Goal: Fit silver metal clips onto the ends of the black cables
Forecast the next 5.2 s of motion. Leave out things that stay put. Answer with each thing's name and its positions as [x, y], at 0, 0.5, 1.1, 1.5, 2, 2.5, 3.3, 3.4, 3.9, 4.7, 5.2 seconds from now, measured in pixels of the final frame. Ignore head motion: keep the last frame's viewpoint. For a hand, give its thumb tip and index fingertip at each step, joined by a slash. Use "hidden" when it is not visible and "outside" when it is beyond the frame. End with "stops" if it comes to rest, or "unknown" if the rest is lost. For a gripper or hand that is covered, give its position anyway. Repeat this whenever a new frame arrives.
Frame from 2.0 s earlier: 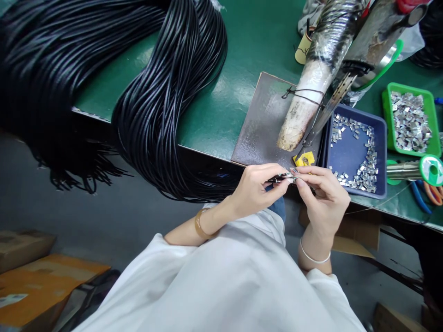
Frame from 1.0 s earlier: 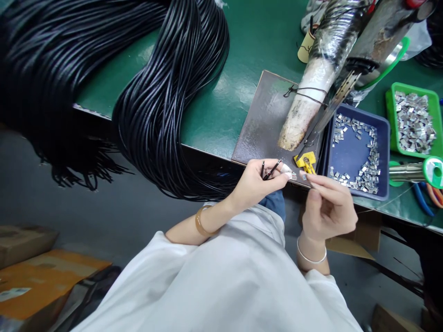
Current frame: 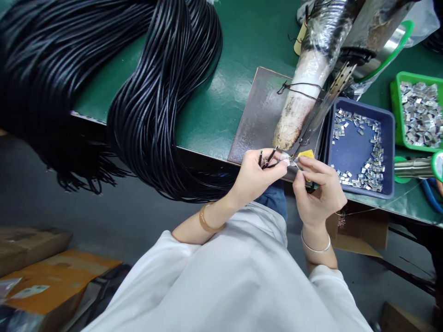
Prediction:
bunch of black cable ends: [267, 160] [265, 161] [267, 162] [267, 163] [267, 171] [267, 167] [269, 172] [271, 174] [266, 175] [267, 166] [265, 168]
thin solder wire: [319, 146] [320, 146] [314, 142] [318, 148] [323, 154] [319, 147] [321, 156] [321, 157] [321, 153] [322, 142] [321, 144]
silver metal clip: [293, 165] [293, 165] [292, 165] [292, 169] [292, 176] [291, 166] [292, 174] [291, 174] [294, 170] [293, 164] [291, 166]
left hand: [292, 162]/[281, 171] [293, 164]/[284, 169] [291, 164]/[290, 167] [290, 165]/[284, 169] [291, 175]/[282, 181] [287, 165]/[286, 171] [290, 173]/[287, 179] [290, 176]/[286, 182] [290, 174]/[290, 176] [290, 162]/[289, 167] [289, 164]/[286, 169]

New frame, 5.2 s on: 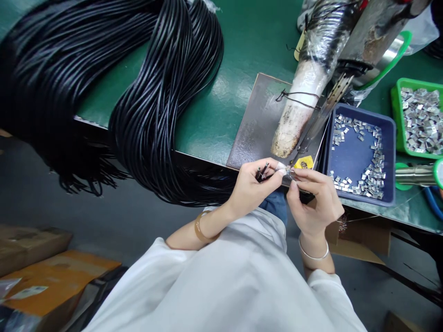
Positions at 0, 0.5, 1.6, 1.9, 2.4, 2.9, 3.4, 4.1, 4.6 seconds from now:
bunch of black cable ends: [263, 174] [257, 188] [275, 178] [275, 183] [271, 173] [268, 169] [268, 169] [266, 164] [267, 163]
thin solder wire: [319, 151] [354, 145] [310, 156] [310, 153] [317, 158] [318, 159] [317, 156] [318, 155] [317, 150]
silver metal clip: [289, 172] [289, 201] hidden hidden hidden hidden hidden hidden hidden
silver metal clip: hidden hidden [304, 178] [297, 178] [305, 182] [303, 183] [302, 179] [290, 172] [291, 171]
left hand: [287, 171]/[284, 176] [276, 186]/[277, 186] [294, 186]/[286, 188] [291, 186]/[285, 190] [294, 182]/[286, 184] [290, 177]/[282, 178] [288, 180]/[283, 180] [289, 173]/[285, 175] [288, 169]/[286, 174]
right hand: [289, 181]/[292, 184] [368, 187]/[392, 186] [304, 183]/[306, 185] [297, 182]/[296, 182] [308, 189]/[309, 188] [304, 189]/[307, 190] [303, 187]/[304, 188] [293, 185]/[294, 190] [294, 179]/[294, 180]

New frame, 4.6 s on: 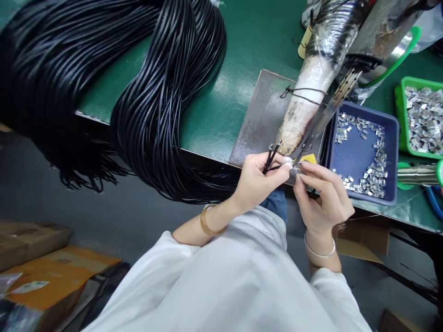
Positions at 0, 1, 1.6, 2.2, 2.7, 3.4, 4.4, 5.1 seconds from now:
bunch of black cable ends: [270, 160] [271, 161] [270, 163] [271, 168] [269, 174] [269, 168] [269, 173] [269, 167]
thin solder wire: [321, 148] [316, 148] [312, 148] [314, 150] [309, 151] [320, 149] [322, 156] [319, 150]
left hand: [291, 166]/[289, 171] [290, 171]/[287, 172] [288, 171]/[287, 173] [291, 175]/[290, 177] [291, 178]/[287, 185] [293, 169]/[288, 171] [291, 176]/[282, 183] [293, 167]/[291, 171]

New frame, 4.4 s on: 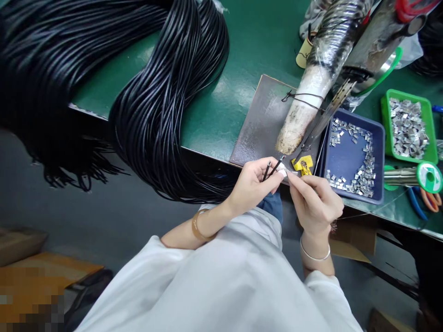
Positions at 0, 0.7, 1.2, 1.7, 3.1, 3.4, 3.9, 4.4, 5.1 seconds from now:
bunch of black cable ends: [270, 172] [270, 166] [268, 167] [266, 181] [289, 181] [292, 177] [282, 172] [272, 179] [283, 185]
thin solder wire: [319, 157] [317, 151] [318, 151] [357, 144] [334, 160] [323, 163] [312, 167] [311, 158] [309, 158]
silver metal clip: [287, 173] [292, 170] [290, 171] [292, 194] hidden hidden hidden hidden hidden
silver metal clip: hidden hidden hidden hidden [345, 182] [320, 182] [303, 177] [294, 181] [293, 181]
left hand: [291, 175]/[282, 182] [292, 167]/[290, 170] [290, 171]/[288, 172] [283, 173]/[284, 193] [299, 189]/[291, 185] [293, 186]/[282, 179] [292, 184]/[283, 178] [292, 186]/[288, 189] [287, 187]/[291, 185]
right hand: [293, 183]/[289, 176] [294, 173]/[297, 175] [292, 178]/[295, 182] [368, 183]/[378, 177] [342, 178]/[352, 184] [321, 183]/[324, 186] [305, 181]/[304, 180] [294, 184]/[295, 182] [296, 186]/[294, 183]

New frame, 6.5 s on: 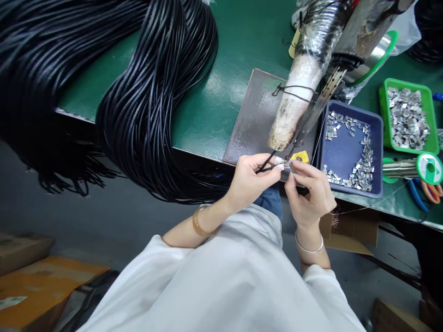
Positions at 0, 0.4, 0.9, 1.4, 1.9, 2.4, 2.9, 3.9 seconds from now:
bunch of black cable ends: [265, 164] [264, 161] [264, 163] [264, 163] [263, 163] [264, 168] [269, 180] [261, 170]
thin solder wire: [314, 149] [312, 146] [307, 144] [307, 145] [305, 145] [307, 146] [318, 153] [318, 151]
silver metal clip: [287, 167] [288, 163] [286, 165] [286, 166] [285, 166] [287, 169] [285, 177] [284, 170]
left hand: [283, 167]/[283, 171] [284, 163]/[284, 167] [284, 166]/[286, 167] [284, 166]/[279, 171] [285, 167]/[282, 169] [284, 173]/[280, 176] [279, 182]/[278, 187] [284, 171]/[282, 176]
right hand: [289, 176]/[290, 179] [289, 172]/[291, 174] [290, 171]/[290, 171] [290, 170]/[290, 171] [289, 170]/[290, 171] [288, 176]/[291, 178] [291, 181]/[287, 174] [308, 178]/[316, 176]

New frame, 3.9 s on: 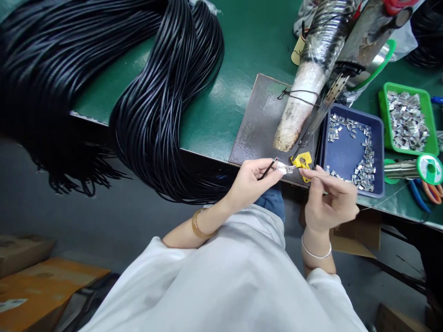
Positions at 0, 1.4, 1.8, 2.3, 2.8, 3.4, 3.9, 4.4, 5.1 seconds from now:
bunch of black cable ends: [267, 171] [268, 182] [257, 165] [270, 170] [274, 180] [276, 177] [276, 175] [272, 170] [273, 165]
thin solder wire: [323, 152] hidden [356, 144] [358, 139] [309, 151] [305, 152] [307, 153] [314, 153] [317, 148]
silver metal clip: [289, 170] [294, 194] hidden hidden hidden hidden hidden hidden hidden
silver metal clip: hidden hidden hidden [352, 160] [296, 175] [294, 179] [296, 178] [294, 170] [293, 166]
left hand: [290, 171]/[288, 176] [282, 179]/[279, 196] [272, 159]/[276, 158] [283, 173]/[283, 172] [293, 181]/[291, 182] [298, 182]/[288, 186] [296, 185]/[293, 183] [292, 172]/[290, 173] [293, 166]/[292, 168]

